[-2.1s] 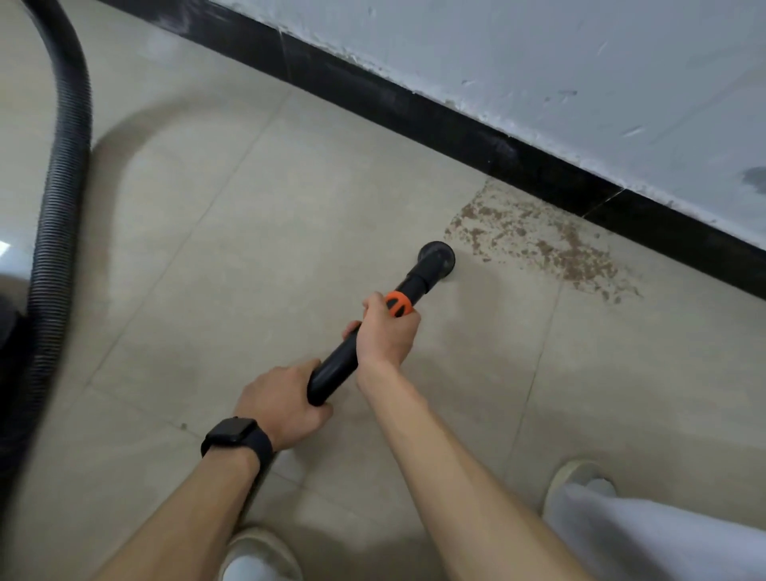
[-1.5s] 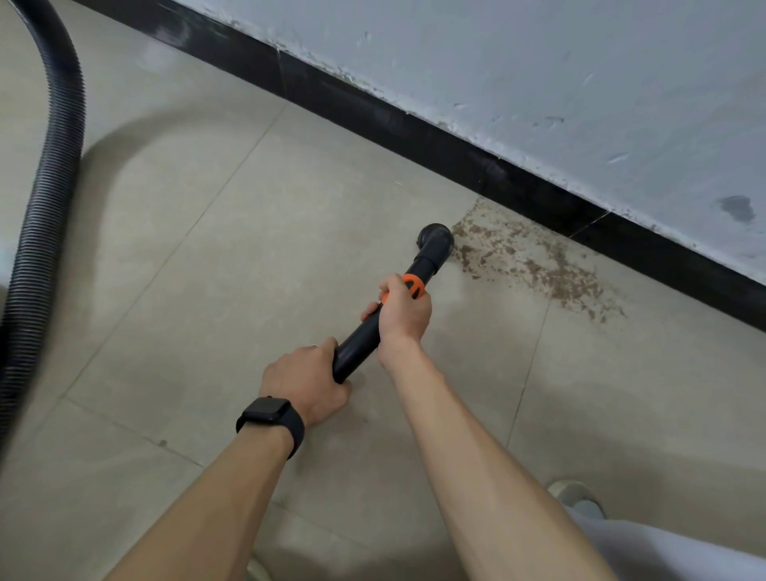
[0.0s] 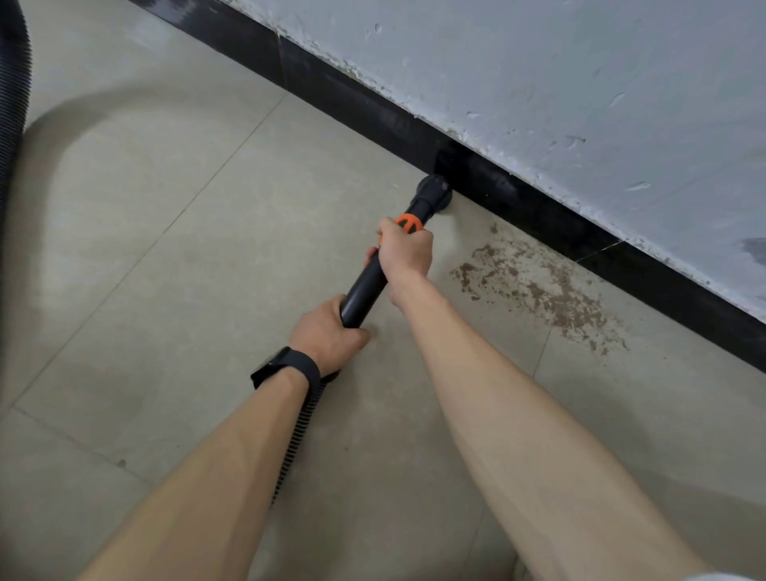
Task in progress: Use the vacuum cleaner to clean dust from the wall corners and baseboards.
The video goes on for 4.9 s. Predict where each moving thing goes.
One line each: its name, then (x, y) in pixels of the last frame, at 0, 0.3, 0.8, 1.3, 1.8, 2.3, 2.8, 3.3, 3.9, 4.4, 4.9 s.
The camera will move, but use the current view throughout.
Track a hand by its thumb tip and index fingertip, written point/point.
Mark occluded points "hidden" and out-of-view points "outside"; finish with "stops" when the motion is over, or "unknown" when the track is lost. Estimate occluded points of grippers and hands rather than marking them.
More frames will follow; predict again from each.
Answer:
black vacuum wand with orange collar, round brush and hose: (377, 271) (356, 319) (389, 396) (433, 390) (389, 371) (428, 340) (448, 310) (386, 285) (413, 385) (498, 424) (531, 437)
left hand: (363, 333)/(356, 314) (332, 382)/(325, 368) (344, 447)/(346, 428) (380, 432)/(379, 416) (341, 417)/(337, 403) (379, 382)/(373, 368) (403, 350)/(397, 336) (367, 345)/(358, 333) (372, 434)/(367, 422) (443, 455)/(444, 441) (467, 462)/(468, 442)
right hand: (380, 231)/(392, 234) (373, 275)/(387, 280) (418, 355)/(429, 361) (449, 352)/(457, 355) (401, 332)/(411, 333) (433, 307)/(443, 312) (451, 277)/(461, 281) (391, 242)/(399, 245) (439, 343)/(445, 348) (520, 389)/(522, 391) (547, 406)/(555, 416)

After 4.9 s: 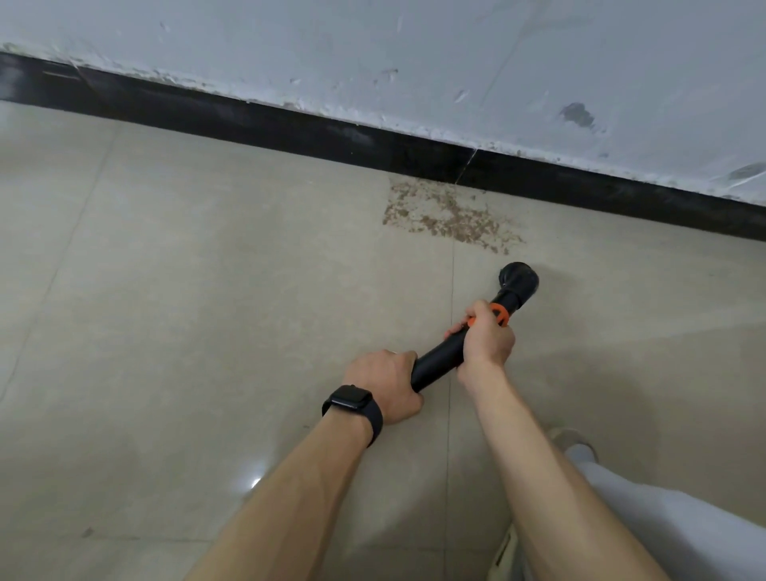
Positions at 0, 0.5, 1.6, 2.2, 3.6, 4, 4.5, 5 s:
black vacuum wand with orange collar, round brush and hose: (457, 345) (334, 332) (374, 271) (291, 263) (392, 336) (387, 313) (398, 286) (390, 265)
left hand: (412, 389)/(408, 373) (308, 388)/(299, 373) (343, 322)/(337, 310) (298, 323)/(285, 317) (359, 386)/(352, 373) (353, 364)/(342, 354) (365, 332)/(355, 319) (362, 312)/(349, 303)
right hand: (462, 314)/(470, 319) (332, 295)/(340, 295) (367, 242)/(374, 241) (280, 224)/(290, 224) (397, 300)/(404, 302) (380, 284)/(389, 284) (391, 256)/(400, 256) (384, 239)/(392, 240)

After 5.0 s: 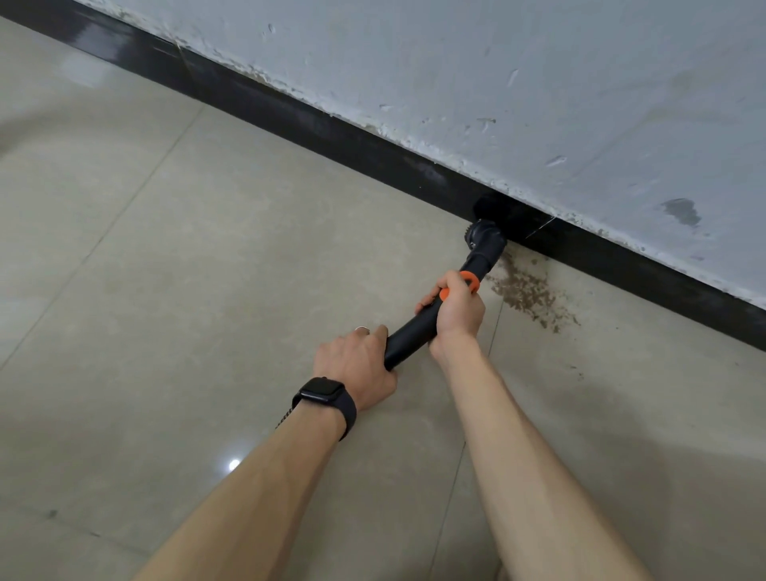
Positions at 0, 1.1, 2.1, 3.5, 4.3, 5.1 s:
black vacuum wand with orange collar, round brush and hose: (431, 319) (404, 389) (431, 399) (429, 389) (508, 381) (434, 359)
left hand: (388, 360)/(377, 346) (364, 438)/(359, 411) (376, 436)/(379, 406) (375, 426)/(373, 400) (453, 416)/(450, 388) (380, 404)/(374, 383)
right hand: (432, 288)/(440, 293) (428, 347)/(431, 353) (463, 368)/(462, 376) (461, 361)/(466, 369) (523, 351)/(524, 357) (442, 328)/(444, 332)

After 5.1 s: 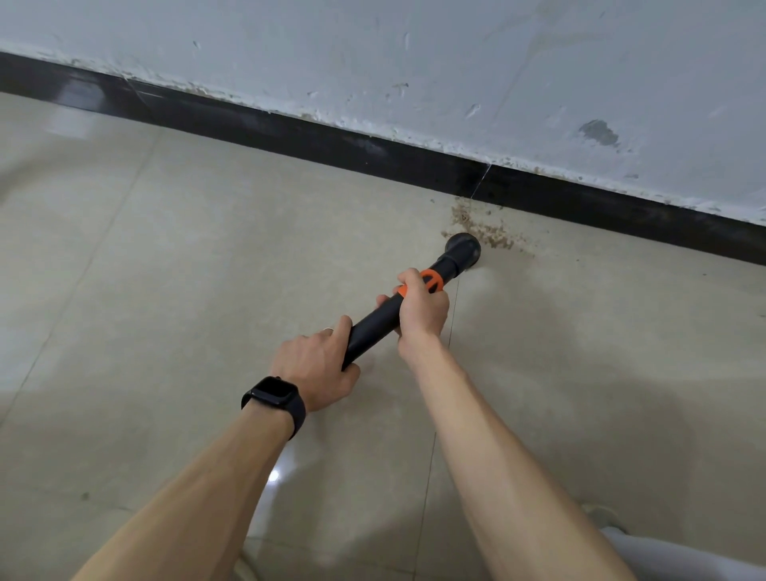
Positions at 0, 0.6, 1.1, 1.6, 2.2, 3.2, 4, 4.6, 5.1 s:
black vacuum wand with orange collar, round brush and hose: (394, 310) (402, 309) (423, 297) (413, 281) (373, 294) (500, 318) (444, 320) (431, 294) (430, 279)
left hand: (351, 358)/(340, 339) (366, 366)/(355, 350) (390, 348)/(381, 332) (385, 330)/(373, 313) (353, 347)/(339, 331) (456, 359)/(450, 338) (399, 360)/(393, 338) (394, 340)/(384, 323) (394, 323)/(386, 307)
right hand: (397, 281)/(402, 286) (397, 276)/(403, 282) (422, 260)/(425, 266) (413, 245)/(416, 250) (386, 251)/(397, 258) (514, 284)/(512, 293) (454, 289)/(458, 295) (425, 266)/(432, 269) (426, 249)/(431, 252)

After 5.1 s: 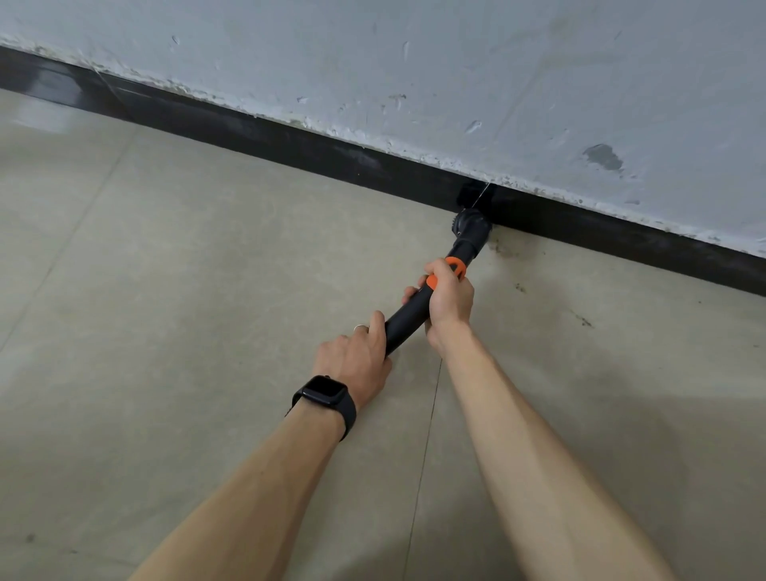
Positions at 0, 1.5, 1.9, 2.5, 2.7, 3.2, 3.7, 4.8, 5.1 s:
black vacuum wand with orange collar, round brush and hose: (423, 303) (548, 385) (464, 346) (444, 330) (452, 320) (418, 299) (433, 309) (626, 350) (707, 405)
left hand: (383, 348)/(374, 332) (496, 418)/(491, 395) (412, 383)/(405, 362) (400, 375)/(390, 352) (407, 363)/(399, 343) (380, 346)/(366, 332) (433, 387)/(422, 372) (582, 396)/(568, 372) (631, 431)/(628, 399)
right hand: (419, 271)/(424, 274) (566, 352)/(559, 359) (470, 316)/(471, 322) (443, 300)/(448, 302) (449, 290)/(454, 293) (423, 263)/(430, 271) (425, 274)/(448, 277) (641, 320)/(633, 332) (720, 385)/(719, 392)

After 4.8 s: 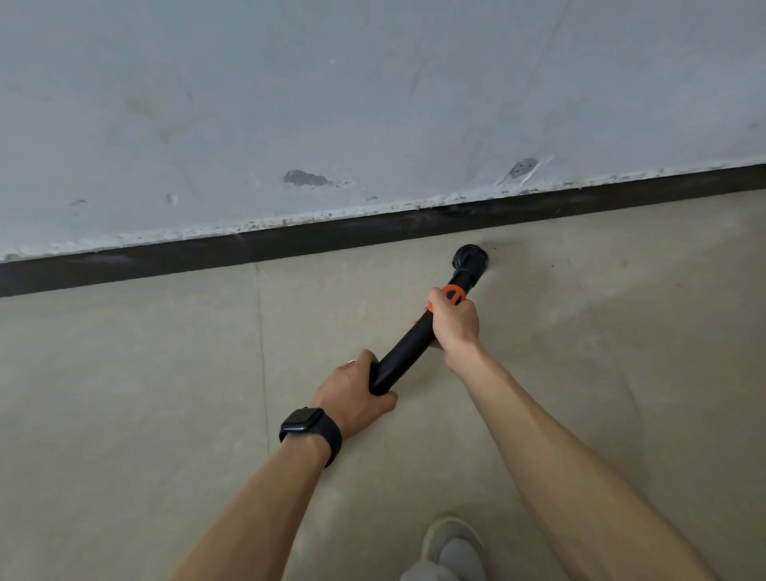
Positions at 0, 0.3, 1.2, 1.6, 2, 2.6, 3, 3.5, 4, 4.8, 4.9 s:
black vacuum wand with orange collar, round brush and hose: (423, 329) (501, 349) (424, 332) (409, 403) (334, 360) (508, 295) (491, 275) (326, 311) (132, 371) (126, 418) (200, 401)
left hand: (391, 393)/(375, 375) (442, 405)/(435, 375) (377, 403)/(370, 379) (346, 477)/(341, 452) (295, 446)/(284, 424) (461, 327)/(456, 297) (440, 304)/(436, 283) (265, 361)/(264, 334) (61, 447)/(57, 418) (79, 529)/(75, 505) (147, 503)/(141, 476)
right hand: (429, 296)/(436, 305) (513, 323)/(514, 329) (436, 299)/(443, 311) (421, 374)/(433, 383) (343, 322)/(361, 329) (532, 253)/(526, 267) (515, 239)/(513, 252) (349, 270)/(348, 288) (154, 318)/(160, 337) (142, 363)/(172, 375) (219, 352)/(238, 366)

